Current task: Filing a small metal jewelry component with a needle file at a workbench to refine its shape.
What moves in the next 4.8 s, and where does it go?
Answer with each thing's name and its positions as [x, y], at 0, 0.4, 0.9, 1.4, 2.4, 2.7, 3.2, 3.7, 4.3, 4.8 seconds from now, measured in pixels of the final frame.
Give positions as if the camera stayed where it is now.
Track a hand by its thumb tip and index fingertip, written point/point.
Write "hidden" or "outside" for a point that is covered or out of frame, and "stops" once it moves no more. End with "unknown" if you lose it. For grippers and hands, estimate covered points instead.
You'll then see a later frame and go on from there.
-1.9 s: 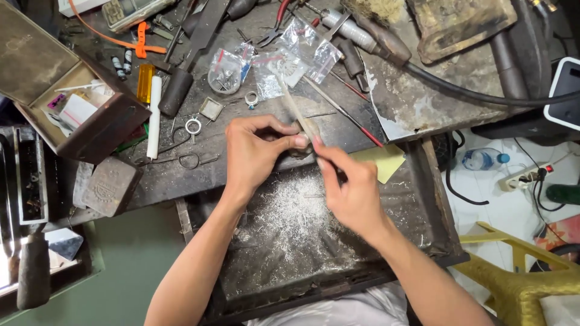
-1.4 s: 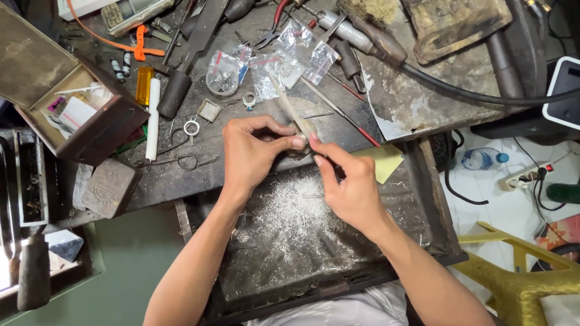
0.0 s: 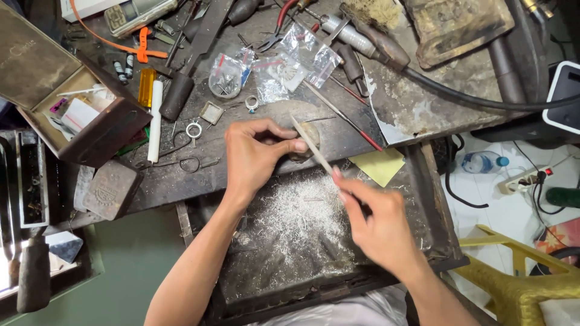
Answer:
large flat metal file with dark handle: [327, 167] [323, 165] [325, 173] [311, 140] [317, 164] [308, 131] [322, 168] [327, 173] [319, 170] [333, 146]
left hand: [311, 148]/[295, 132] [311, 148]/[294, 133] [308, 143]/[294, 140] [311, 146]/[294, 132] [313, 146]/[296, 131] [312, 144]/[294, 130] [312, 146]/[294, 132] [313, 144]/[294, 130] [308, 142]/[295, 138] [312, 148]/[308, 134]
right hand: [344, 196]/[330, 186] [336, 196]/[322, 188] [334, 203]/[329, 187] [323, 173]/[311, 169] [322, 191]/[312, 188] [318, 167]/[306, 165] [329, 193]/[318, 191] [334, 196]/[322, 195] [322, 200]/[320, 186] [332, 174]/[331, 158]

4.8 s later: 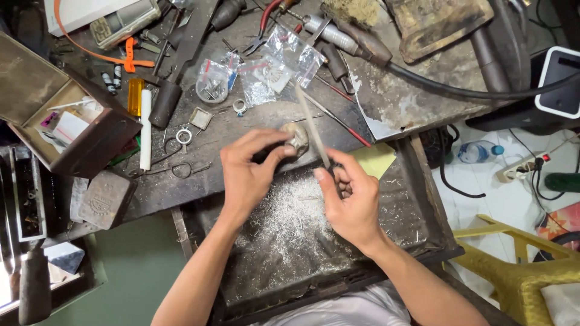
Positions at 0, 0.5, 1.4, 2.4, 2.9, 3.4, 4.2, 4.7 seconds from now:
large flat metal file with dark handle: [319, 145] [316, 147] [327, 142] [321, 145] [321, 144] [319, 145] [319, 145] [329, 138]
silver ring with blue stone: [294, 145] [306, 172] [308, 176] [304, 174] [298, 171] [300, 172] [304, 174] [287, 172]
left hand: [299, 147]/[294, 134] [306, 176]/[303, 170] [311, 182]/[304, 170] [305, 181]/[292, 170] [301, 179]/[292, 164] [303, 178]/[298, 167] [304, 181]/[297, 155] [295, 178]/[289, 153]
right hand: [319, 172]/[318, 156] [305, 186]/[311, 175] [316, 177]/[319, 173] [312, 180]/[312, 169] [312, 180]/[311, 169] [311, 180]/[310, 170] [311, 179]/[310, 169] [335, 156]/[328, 143]

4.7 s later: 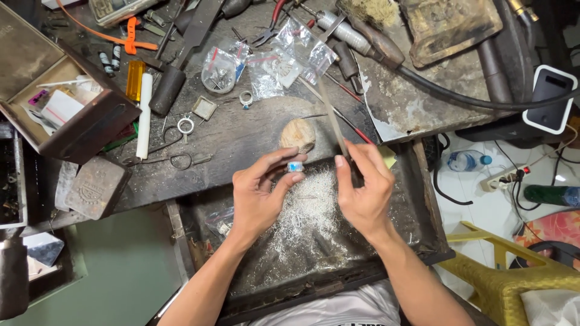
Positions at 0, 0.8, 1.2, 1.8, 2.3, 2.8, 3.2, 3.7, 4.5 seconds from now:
large flat metal file with dark handle: [338, 136] [314, 123] stops
thin needle file with red handle: [338, 112] [333, 110] [345, 124] [327, 167] [322, 169] [322, 170] [322, 173] [322, 166] [320, 177]
silver ring with blue stone: [295, 168] [307, 149] [310, 145] [316, 141] [314, 144] stops
left hand: [302, 174]/[298, 148] [315, 151]/[309, 151] [318, 148]/[307, 145] [322, 143]/[310, 142] [319, 144]/[302, 145] [317, 148]/[302, 158] stops
right hand: [342, 154]/[336, 141] [359, 121]/[348, 114] [356, 151]/[342, 141] [333, 189]/[331, 163] [325, 191]/[327, 165] [324, 191]/[326, 169] [327, 198]/[325, 173] [327, 187]/[324, 162] [318, 198]/[322, 176]

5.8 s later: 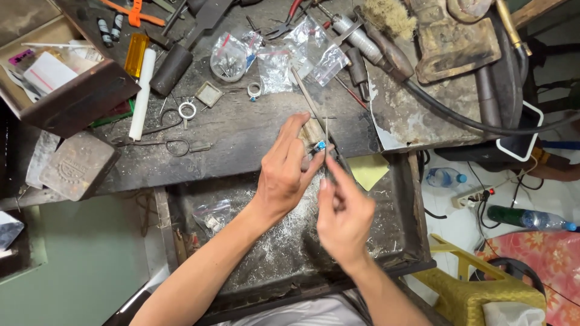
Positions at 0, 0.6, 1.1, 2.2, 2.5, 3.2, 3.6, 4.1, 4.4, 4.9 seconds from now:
thin needle file with red handle: [326, 168] [327, 155] [322, 182] [327, 173] [326, 149] [326, 153] [327, 150] [326, 147] [327, 154] [321, 165]
right hand: [327, 184]/[326, 160] [330, 177]/[326, 151] [317, 199]/[326, 175] [330, 193]/[330, 168] [332, 169]/[327, 144] [327, 174]/[328, 149] [328, 169]/[328, 144] [330, 169]/[326, 144] [326, 169]/[329, 144] [318, 185]/[326, 158]

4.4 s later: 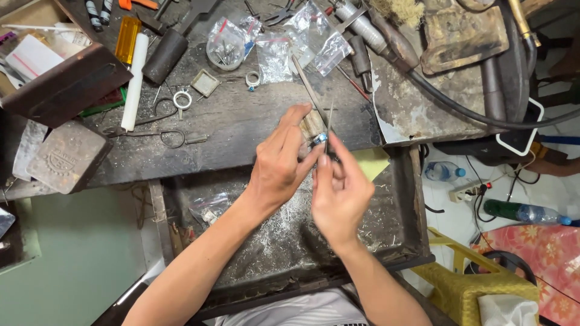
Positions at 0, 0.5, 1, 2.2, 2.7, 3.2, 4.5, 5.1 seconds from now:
thin needle file with red handle: [326, 148] [320, 159] [318, 159] [326, 147] [323, 170] [319, 160] [322, 175] [327, 146]
right hand: [325, 163]/[329, 137] [317, 179]/[325, 151] [313, 179]/[324, 150] [326, 168]/[328, 140] [322, 187]/[326, 160] [314, 179]/[325, 151] [321, 192]/[328, 162] [331, 162]/[328, 134]

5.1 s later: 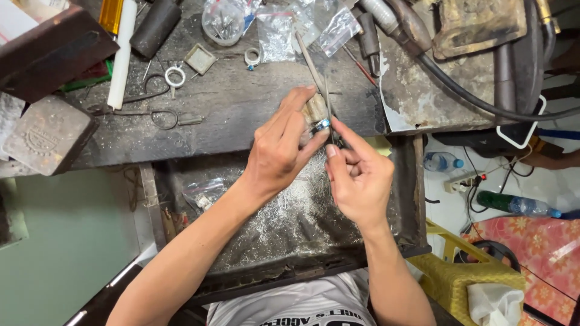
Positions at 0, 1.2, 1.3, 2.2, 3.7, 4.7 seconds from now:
thin needle file with red handle: [331, 133] [320, 157] [325, 140] [320, 163] [317, 162] [327, 129]
left hand: [330, 128]/[303, 137] [323, 120]/[320, 124] [324, 119]/[321, 124] [331, 126]/[314, 128] [328, 124]/[314, 125] [327, 125]/[324, 119]
right hand: [334, 150]/[332, 121] [314, 173]/[326, 142] [319, 155]/[332, 122] [312, 180]/[325, 150] [308, 183]/[320, 153] [327, 150]/[329, 115]

